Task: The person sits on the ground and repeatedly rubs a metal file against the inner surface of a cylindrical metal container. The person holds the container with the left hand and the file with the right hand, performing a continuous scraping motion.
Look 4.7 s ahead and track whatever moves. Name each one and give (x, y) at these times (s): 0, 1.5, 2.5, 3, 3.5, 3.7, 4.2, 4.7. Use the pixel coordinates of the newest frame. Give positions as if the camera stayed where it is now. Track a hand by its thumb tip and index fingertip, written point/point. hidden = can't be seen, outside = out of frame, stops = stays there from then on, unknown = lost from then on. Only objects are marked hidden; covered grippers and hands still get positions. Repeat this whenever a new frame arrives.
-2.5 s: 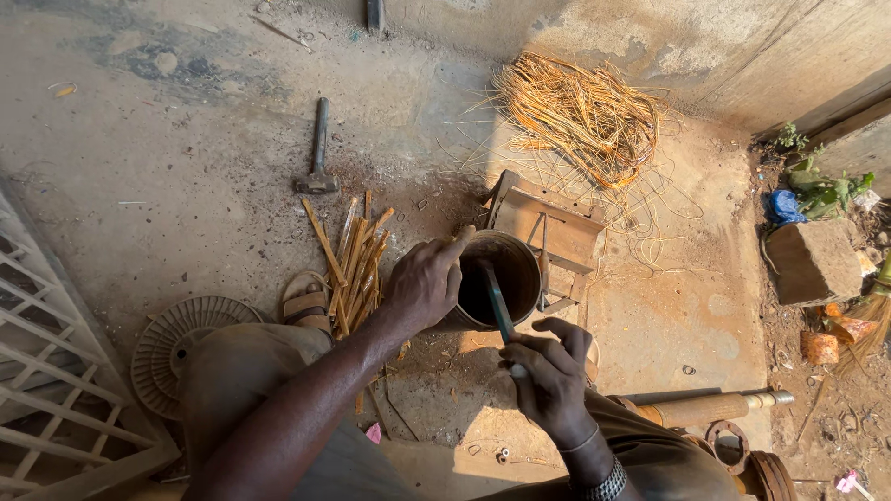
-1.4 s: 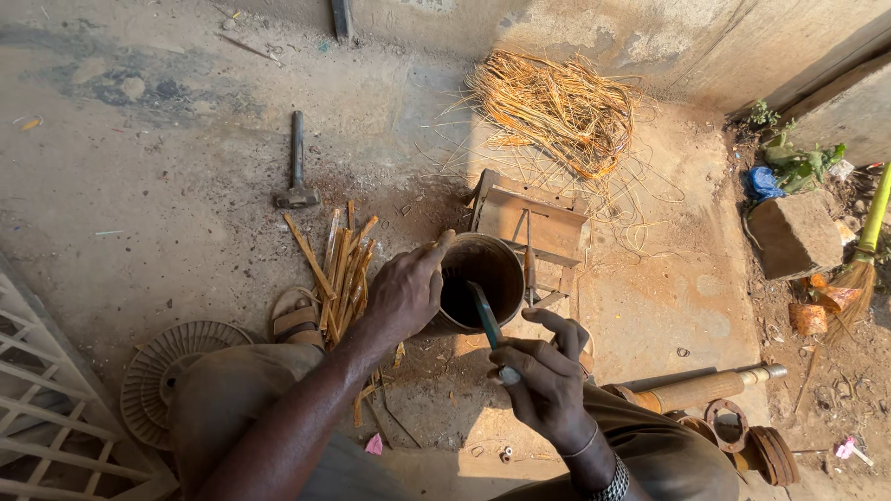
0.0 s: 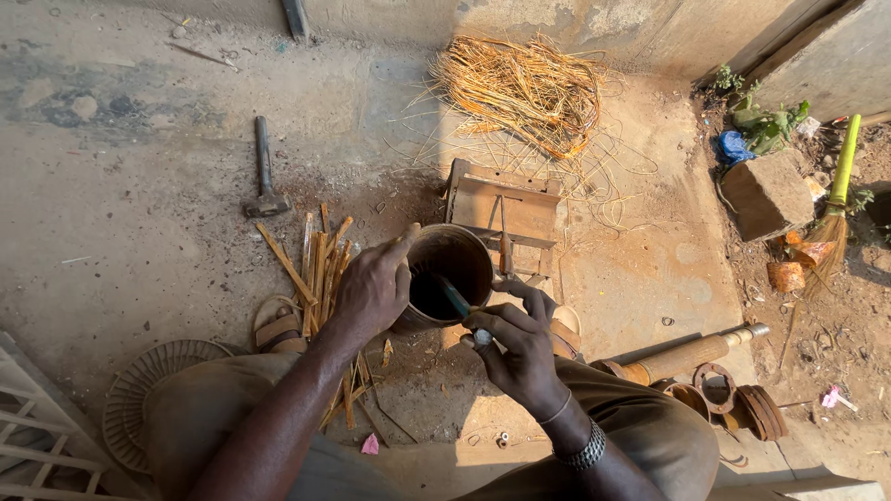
blue metal file: (459, 305) (467, 313) (451, 298) (463, 333) (452, 315) (450, 297) (443, 303) (437, 332)
rusty cylindrical metal container: (443, 278) (435, 279) (420, 275) (432, 277) (435, 273) (436, 270) (429, 267) (427, 268)
left hand: (405, 262)/(409, 225) (455, 226)/(451, 220) (425, 207)/(411, 205) (393, 205)/(392, 193) (395, 273)/(385, 238) (396, 259)/(387, 223) (387, 248)/(389, 211) (385, 240)/(383, 217)
right hand: (466, 341)/(468, 327) (485, 374)/(481, 356) (471, 373)/(464, 358) (466, 411)/(470, 391) (461, 395)/(461, 390) (464, 387)/(462, 379) (442, 392)/(437, 374) (431, 420)/(430, 404)

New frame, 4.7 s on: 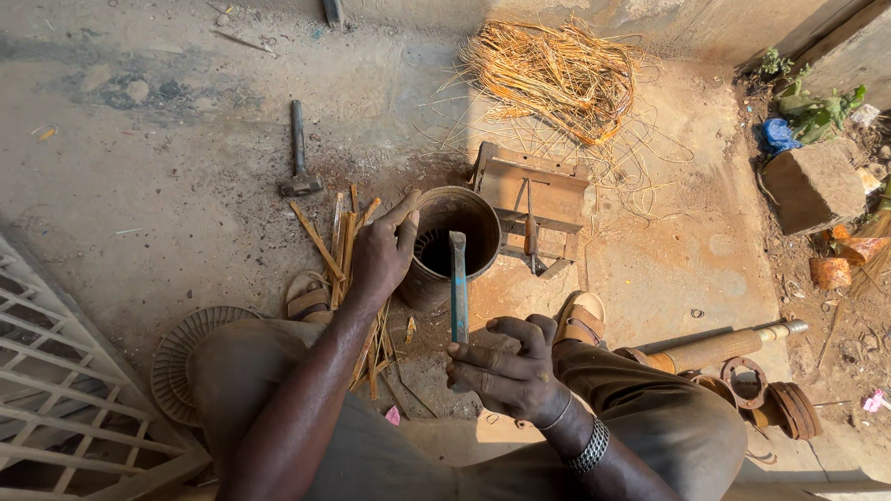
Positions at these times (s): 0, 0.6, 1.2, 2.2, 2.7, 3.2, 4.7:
blue metal file: (459, 299) (462, 291) (462, 270) (464, 288) (460, 259) (460, 281) (460, 269)
right hand: (450, 383)/(450, 366) (463, 363)/(463, 353) (477, 332)/(480, 318) (459, 340)/(464, 326) (473, 305)/(470, 290) (465, 323)/(470, 313) (463, 311)/(472, 300)

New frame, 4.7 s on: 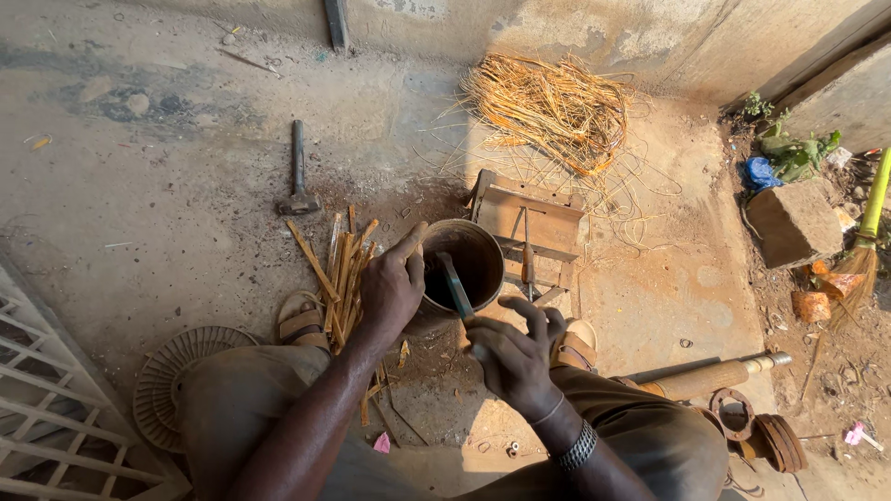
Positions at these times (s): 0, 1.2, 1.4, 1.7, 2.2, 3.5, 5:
right hand: (463, 341)/(472, 331) (460, 336)/(462, 323) (464, 333)/(468, 320) (459, 339)/(460, 327) (461, 333)/(459, 317) (456, 341)/(459, 330) (471, 329)/(472, 323)

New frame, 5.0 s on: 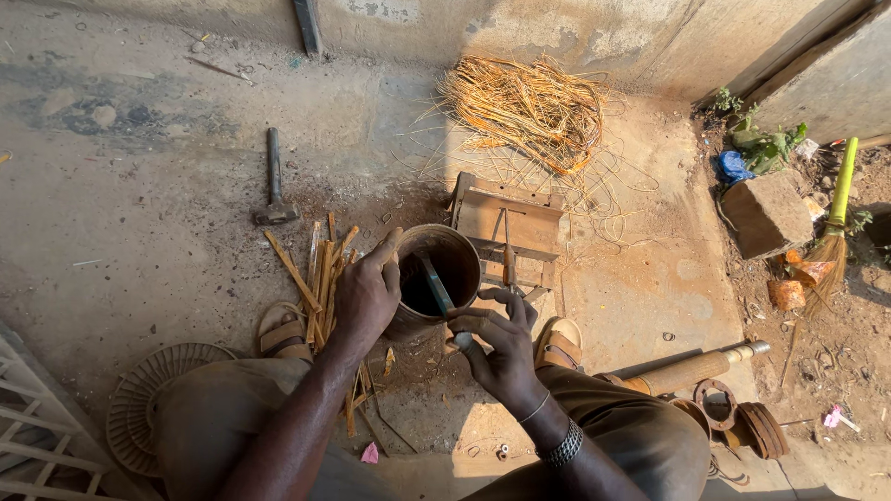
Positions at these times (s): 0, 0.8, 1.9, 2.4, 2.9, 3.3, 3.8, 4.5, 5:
blue metal file: (441, 295) (451, 315) (450, 316) (444, 300) (444, 303) (446, 305) (439, 298) (429, 312) (447, 306)
rusty cylindrical metal container: (433, 276) (436, 277) (445, 275) (441, 274) (440, 276) (435, 274) (431, 276) (416, 290) (417, 277)
left hand: (393, 260)/(393, 228) (395, 263)/(393, 231) (406, 263)/(403, 230) (403, 261)/(402, 230) (400, 257)/(397, 226) (396, 260)/(395, 229) (392, 261)/(390, 229) (427, 238)/(430, 227) (415, 215)/(412, 204)
right hand: (454, 337)/(454, 330) (453, 348)/(457, 337) (457, 339)/(458, 332) (449, 364)/(451, 351) (458, 367)/(455, 358) (461, 342)/(459, 333) (446, 352)/(449, 342) (440, 357)/(435, 340) (453, 360)/(456, 348)

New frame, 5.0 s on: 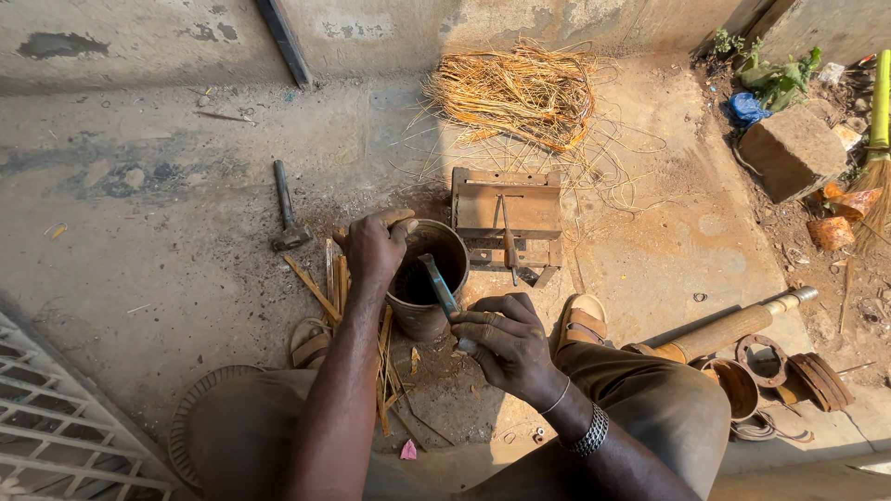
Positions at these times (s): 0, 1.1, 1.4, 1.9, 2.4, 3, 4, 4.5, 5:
blue metal file: (444, 294) (469, 282) (472, 282) (465, 315) (458, 313) (460, 317) (451, 300) (444, 281) (442, 281)
rusty cylindrical metal container: (425, 274) (458, 257) (462, 257) (443, 263) stops
left hand: (413, 217)/(409, 206) (467, 315)/(400, 269) (471, 315)/(402, 262) (414, 278)/(387, 241) (410, 277)/(386, 240) stops
right hand: (458, 344)/(457, 331) (507, 333)/(501, 321) (503, 340)/(507, 329) (473, 376)/(479, 363) (461, 367)/(466, 355) (469, 365)/(471, 354) (466, 365)/(470, 356) (465, 345)/(463, 331) (455, 330)/(459, 320)

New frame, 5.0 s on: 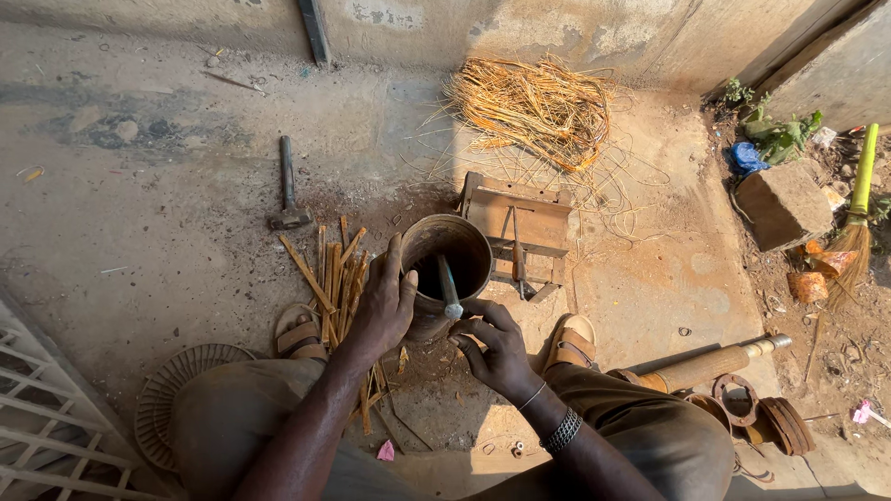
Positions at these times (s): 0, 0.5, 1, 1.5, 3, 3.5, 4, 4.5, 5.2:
blue metal file: (448, 284) (448, 282) (448, 325) (453, 294) (469, 321) (464, 304) (461, 291) (462, 299) (471, 303)
right hand: (454, 336)/(461, 326) (442, 318)/(440, 279) (441, 421)/(443, 393) (454, 382)/(453, 358) (464, 381)/(469, 370) (466, 366)/(468, 356) (466, 367)/(464, 349) (468, 367)/(470, 357) (465, 351)/(477, 331)

